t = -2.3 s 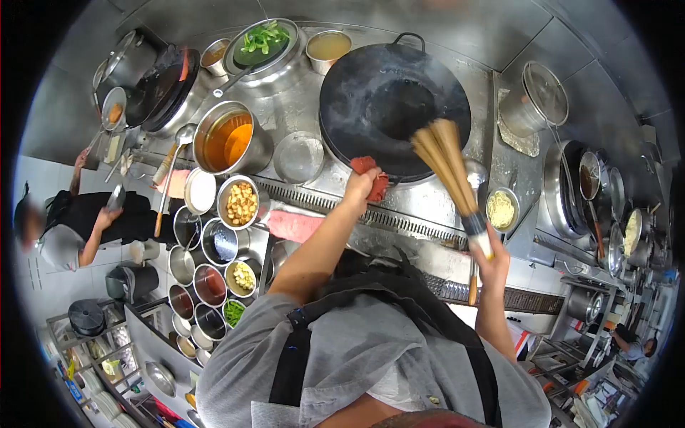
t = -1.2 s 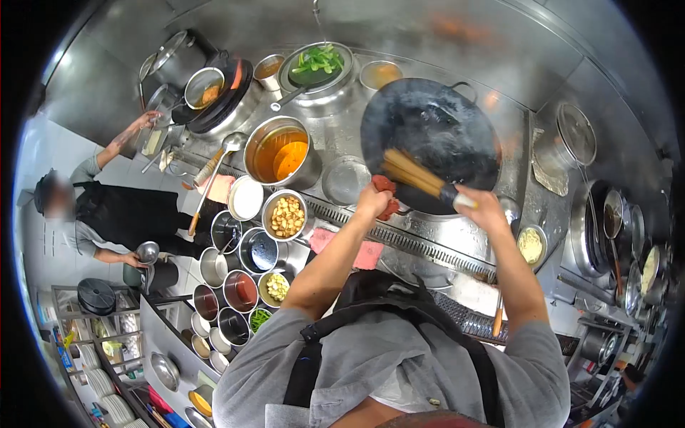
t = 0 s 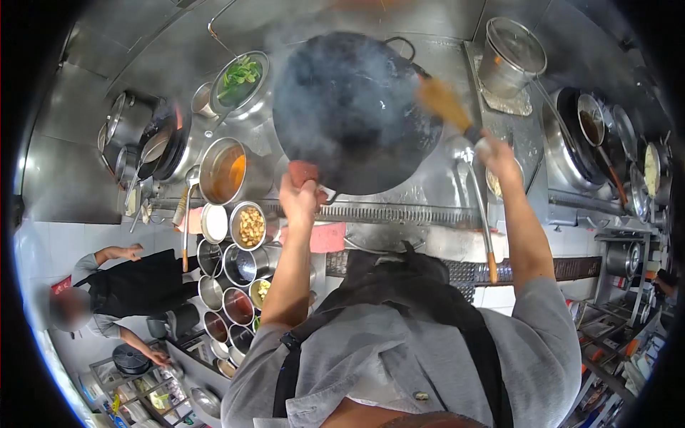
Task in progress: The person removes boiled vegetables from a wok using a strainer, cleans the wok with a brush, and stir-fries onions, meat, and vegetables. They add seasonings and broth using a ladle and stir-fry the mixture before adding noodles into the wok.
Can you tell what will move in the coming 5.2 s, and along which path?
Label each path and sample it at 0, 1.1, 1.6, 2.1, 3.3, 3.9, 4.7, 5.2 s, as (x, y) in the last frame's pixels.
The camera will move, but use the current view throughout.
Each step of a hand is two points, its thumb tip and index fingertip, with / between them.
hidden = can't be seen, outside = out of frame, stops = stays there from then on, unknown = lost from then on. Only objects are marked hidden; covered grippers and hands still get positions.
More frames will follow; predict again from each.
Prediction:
large black wok: (356, 113) (369, 107) stops
bamboo wok brush: (454, 112) (372, 102) (463, 70) (447, 205) stops
dark red cloth: (305, 175) (349, 176) (316, 225) hidden (320, 237) stops
long steel ladle with wooden handle: (479, 205) (479, 205) (479, 205) (479, 199) (248, 176) (268, 178) (392, 212) (392, 188)
left hand: (310, 183)/(305, 174) (340, 166)/(339, 166) (325, 231)/(310, 224) (337, 227)/(312, 211) (310, 307)/(309, 305) (353, 342)/(357, 342) (308, 425)/(306, 424) outside
right hand: (477, 154)/(480, 136) (376, 123)/(384, 107) (471, 120)/(481, 98) (470, 251)/(479, 233) (280, 210)/(270, 189) (305, 198)/(297, 194) (382, 263)/(382, 260) (397, 240)/(402, 230)

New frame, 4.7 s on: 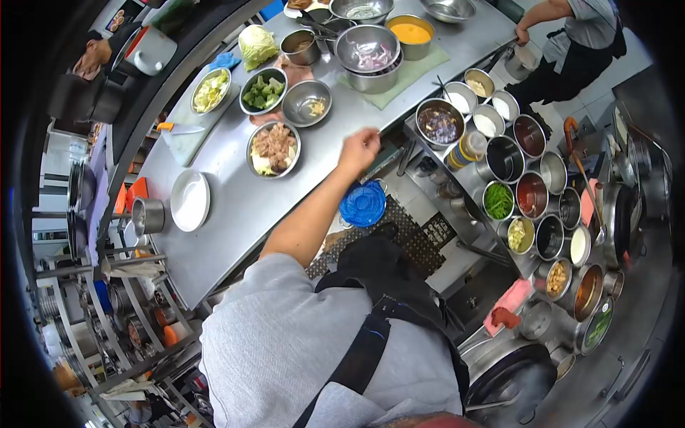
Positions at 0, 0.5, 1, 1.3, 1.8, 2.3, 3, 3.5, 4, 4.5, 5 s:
long steel ladle with wooden handle: (487, 406) (488, 402) (473, 409) (473, 412) outside (463, 425) hidden hidden (471, 418) stops
wide steel mixing bowl: (367, 49) (369, 49) (350, 64) (534, 243) (537, 410) (525, 397) (264, 236) (52, 252) hidden hidden hidden
handful of sliced red onion: hidden hidden hidden hidden hidden hidden hidden hidden hidden (382, 62) (350, 40)
left hand: (377, 140)/(378, 134) (343, 53)/(337, 55) (325, 77)/(324, 72) (523, 253)/(527, 241) (536, 406)/(548, 411) (524, 397)/(539, 395) (218, 243)/(231, 227) (57, 258)/(60, 254) (252, 119)/(260, 107) (380, 61)/(381, 52) (352, 31)/(351, 28)
right hand: (477, 386)/(474, 381) (469, 387)/(467, 388) (446, 406)/(447, 408) (438, 419)/(440, 419) outside outside (442, 345)/(458, 339) (418, 264)/(424, 255) (427, 329)/(434, 325) (379, 382)/(383, 380) (408, 366)/(415, 360)

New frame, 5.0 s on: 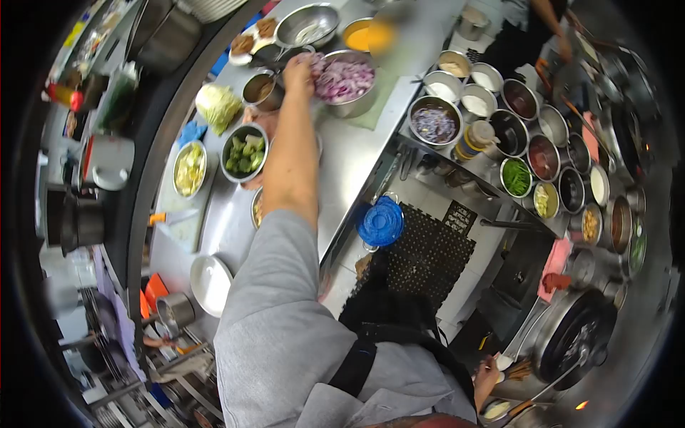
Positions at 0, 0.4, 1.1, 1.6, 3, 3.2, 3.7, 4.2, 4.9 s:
long steel ladle with wooden handle: (554, 382) (559, 387) (535, 403) (569, 374) (556, 393) (571, 395) (563, 403) (571, 394) (559, 402)
handful of sliced red onion: (310, 66) (419, 75) (591, 350) stops
steel bowl of meat and cabbage: (262, 208) (262, 208) (262, 208) (262, 208) (601, 335) (605, 347) (607, 339) (608, 345) (609, 337)
left hand: (312, 57)/(309, 54) (443, 70)/(442, 59) (602, 356)/(605, 357) (515, 314)/(524, 303) (601, 318)/(605, 312) (608, 332)/(611, 326) (605, 328)/(608, 321) (605, 332)/(608, 327) (605, 326)/(608, 317)
right hand: (484, 364)/(488, 356) (536, 403)/(542, 403) outside/(511, 427) (545, 394)/(546, 391) (517, 421)/(529, 419) outside outside outside outside

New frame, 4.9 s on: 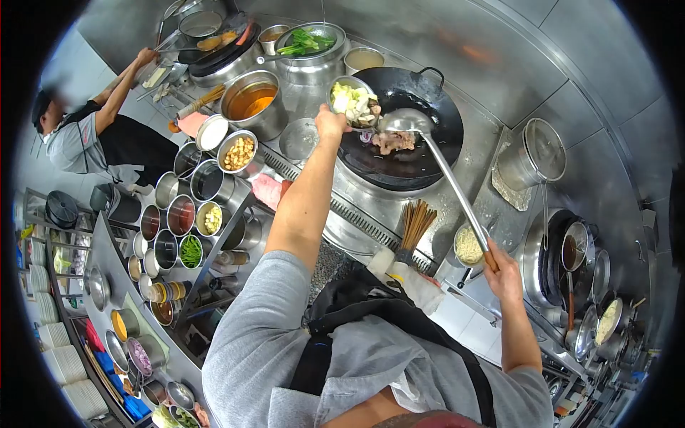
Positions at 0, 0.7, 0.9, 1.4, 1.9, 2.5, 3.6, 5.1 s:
long steel ladle with wooden handle: (449, 177) (438, 152) (415, 170) (424, 184) (254, 171) (191, 231) (390, 171) (207, 206)
steel bowl of meat and cabbage: (354, 103) (236, 278) (219, 355) outside stops
squeeze bottle with yellow bands: (166, 292) (166, 292) (166, 292) (166, 292) (166, 292) (170, 285) (296, 121) (151, 286)
left hand: (338, 116)/(332, 110) (234, 301)/(231, 295) (233, 373)/(229, 371) outside/(248, 423) (166, 300)/(153, 306) (166, 283)/(153, 287) (321, 124)/(324, 108) (155, 279)/(142, 285)
right hand: (486, 264)/(490, 239) (446, 208)/(448, 197) (426, 207)/(428, 194) (430, 238)/(438, 218) (299, 249)/(299, 232) (219, 257)/(209, 237) (395, 226)/(398, 206) (229, 245)/(230, 220)

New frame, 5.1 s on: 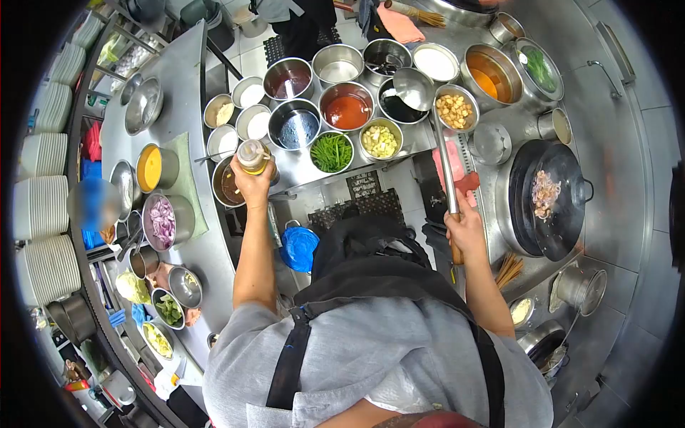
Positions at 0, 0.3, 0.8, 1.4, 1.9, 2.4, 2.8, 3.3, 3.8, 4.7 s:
long steel ladle with wooden handle: (442, 155) (433, 157) (461, 156) (562, 252) (518, 221) (327, 190) (324, 183) (332, 184) (442, 216) (502, 290)
squeeze bottle with yellow bands: (254, 159) (263, 166) (267, 173) stops
left hand: (275, 159)/(244, 151) (280, 164)/(249, 159) (287, 229)/(264, 217) (322, 255)/(317, 249) (307, 281)/(300, 268) (288, 299)/(279, 289) (288, 301)/(280, 289) (291, 305)/(282, 295) (298, 318)/(288, 309) (245, 285)/(224, 284)
right hand: (448, 217)/(456, 190) (439, 216)/(443, 191) (475, 222)/(470, 198) (540, 295)/(553, 278) (488, 284)/(500, 263) (354, 237)/(353, 205) (349, 232)/(352, 202) (356, 235)/(356, 205) (460, 272)/(451, 244) (474, 333)/(479, 321)

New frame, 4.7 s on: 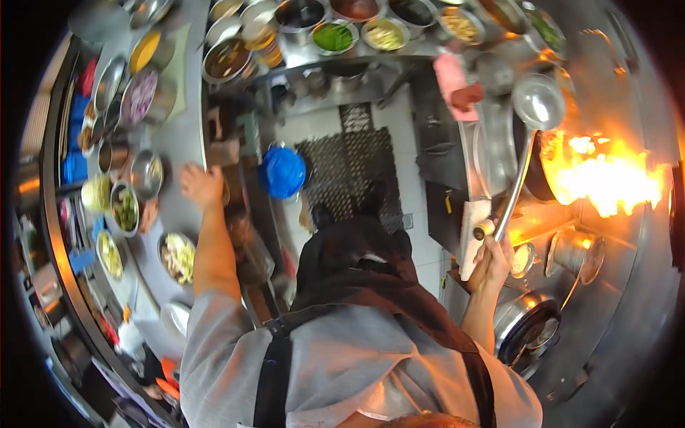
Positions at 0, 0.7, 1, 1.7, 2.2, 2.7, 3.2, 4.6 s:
long steel ladle with wooden handle: (521, 177) (358, 75) (348, 79) (396, 104) (486, 129) (593, 179) (592, 156) (515, 26)
left hand: (212, 167)/(189, 164) (213, 165)/(192, 158) (213, 165)/(193, 157) (213, 162)/(190, 157) (212, 165)/(191, 159) (214, 175)/(187, 164) (224, 169)/(195, 165) outside
right hand: (491, 233)/(494, 221) (362, 91)/(367, 84) (353, 83)/(353, 86) (419, 124)/(412, 121) (534, 182)/(511, 168) (609, 232)/(596, 216) (591, 175)/(588, 175) (520, 63)/(521, 59)

